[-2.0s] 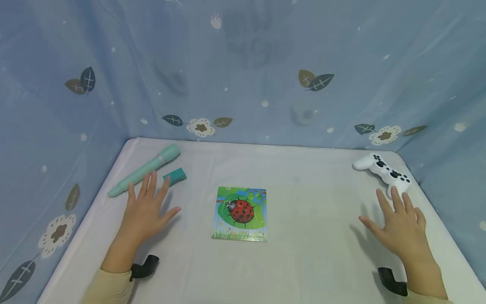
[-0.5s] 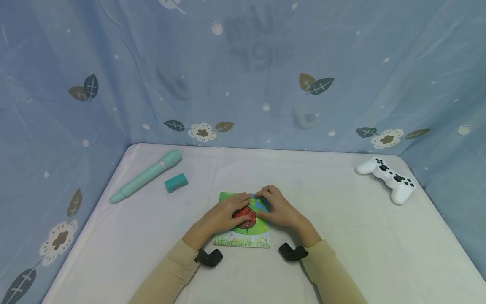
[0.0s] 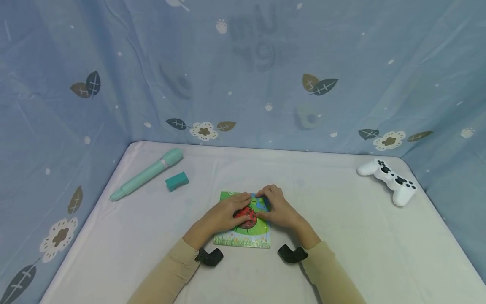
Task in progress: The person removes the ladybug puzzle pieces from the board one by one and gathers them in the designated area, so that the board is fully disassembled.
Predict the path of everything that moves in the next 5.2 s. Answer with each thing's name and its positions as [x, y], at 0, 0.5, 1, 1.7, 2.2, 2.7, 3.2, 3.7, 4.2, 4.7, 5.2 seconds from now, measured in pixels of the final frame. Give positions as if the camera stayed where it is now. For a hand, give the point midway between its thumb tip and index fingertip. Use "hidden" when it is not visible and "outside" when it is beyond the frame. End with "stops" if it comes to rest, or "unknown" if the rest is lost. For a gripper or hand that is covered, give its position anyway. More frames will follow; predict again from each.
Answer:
blue and green corner puzzle piece: [260, 203] [260, 203] [260, 202] [308, 194] [341, 199] [346, 199] stops
right hand: [257, 207] [261, 205] [265, 201] [312, 194] [345, 197] [350, 199] [354, 196] [332, 193] [272, 199] [252, 205] [249, 205]

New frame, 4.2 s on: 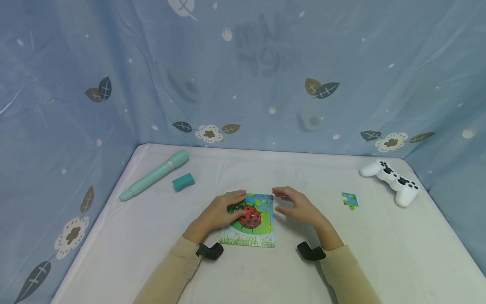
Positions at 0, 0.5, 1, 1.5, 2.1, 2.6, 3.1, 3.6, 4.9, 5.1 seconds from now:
blue, green and red edge puzzle piece: [250, 203] [250, 203] [249, 202] [250, 202] [251, 202] [262, 194] [301, 193] [325, 194] stops
right hand: [276, 199] [257, 205] [253, 205] [252, 205] [254, 202] [267, 195] [307, 194] [333, 195] [321, 191] [308, 191]

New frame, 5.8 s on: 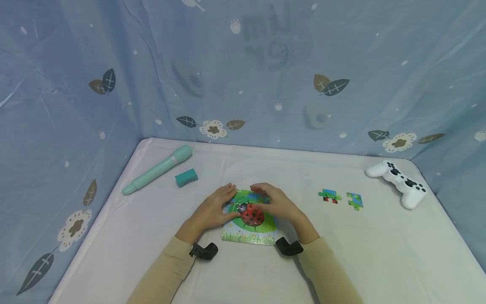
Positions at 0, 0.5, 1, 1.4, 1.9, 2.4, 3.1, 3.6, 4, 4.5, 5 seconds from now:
green corner puzzle piece: [239, 198] [239, 198] [237, 198] [238, 198] [238, 198] [239, 198] [277, 192] [301, 191] stops
right hand: [253, 197] [242, 205] [241, 204] [242, 200] [242, 200] [243, 199] [282, 192] [307, 191] [307, 190] [307, 190] [288, 198]

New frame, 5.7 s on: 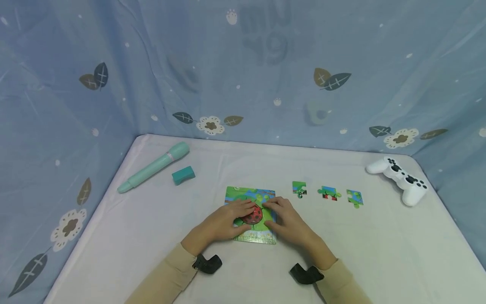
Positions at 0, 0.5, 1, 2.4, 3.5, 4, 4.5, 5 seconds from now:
red and lime edge puzzle piece: [265, 215] [264, 215] [266, 213] [289, 202] [358, 218] stops
right hand: [265, 215] [263, 216] [265, 216] [297, 203] [366, 219] [365, 218] [367, 219] [363, 215]

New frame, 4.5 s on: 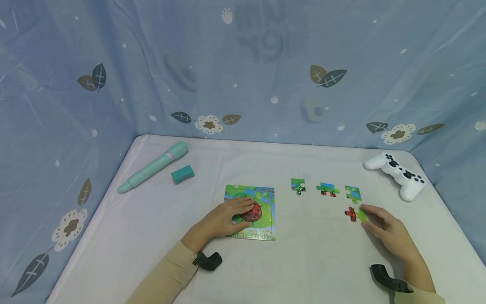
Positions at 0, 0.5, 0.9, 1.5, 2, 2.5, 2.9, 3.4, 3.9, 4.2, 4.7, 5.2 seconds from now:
red black-spotted puzzle piece: [251, 213] [251, 213] [251, 213] [251, 213] [249, 211] [249, 210] [249, 210] [251, 205] [282, 193] [308, 201] [332, 211] [331, 211]
left hand: [253, 217] [252, 217] [241, 216] [239, 216] unknown
right hand: [365, 214] [361, 210] [318, 212] [250, 210] [247, 211] [250, 209] [250, 209] [254, 203] [285, 194] [313, 203] [337, 211] [337, 212]

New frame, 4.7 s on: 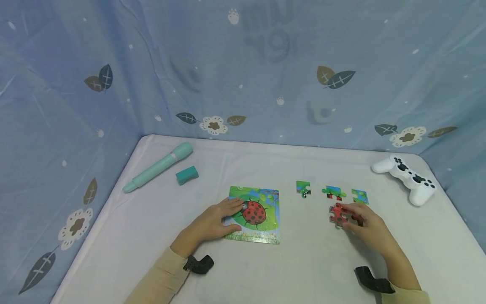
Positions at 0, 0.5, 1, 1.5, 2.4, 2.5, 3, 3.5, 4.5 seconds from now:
left hand: [244, 218] [244, 218] [244, 218] [243, 218] [234, 215] stops
right hand: [343, 215] [343, 216] [343, 217] [341, 212] [257, 213] [250, 212] [243, 214] [243, 214] [244, 208]

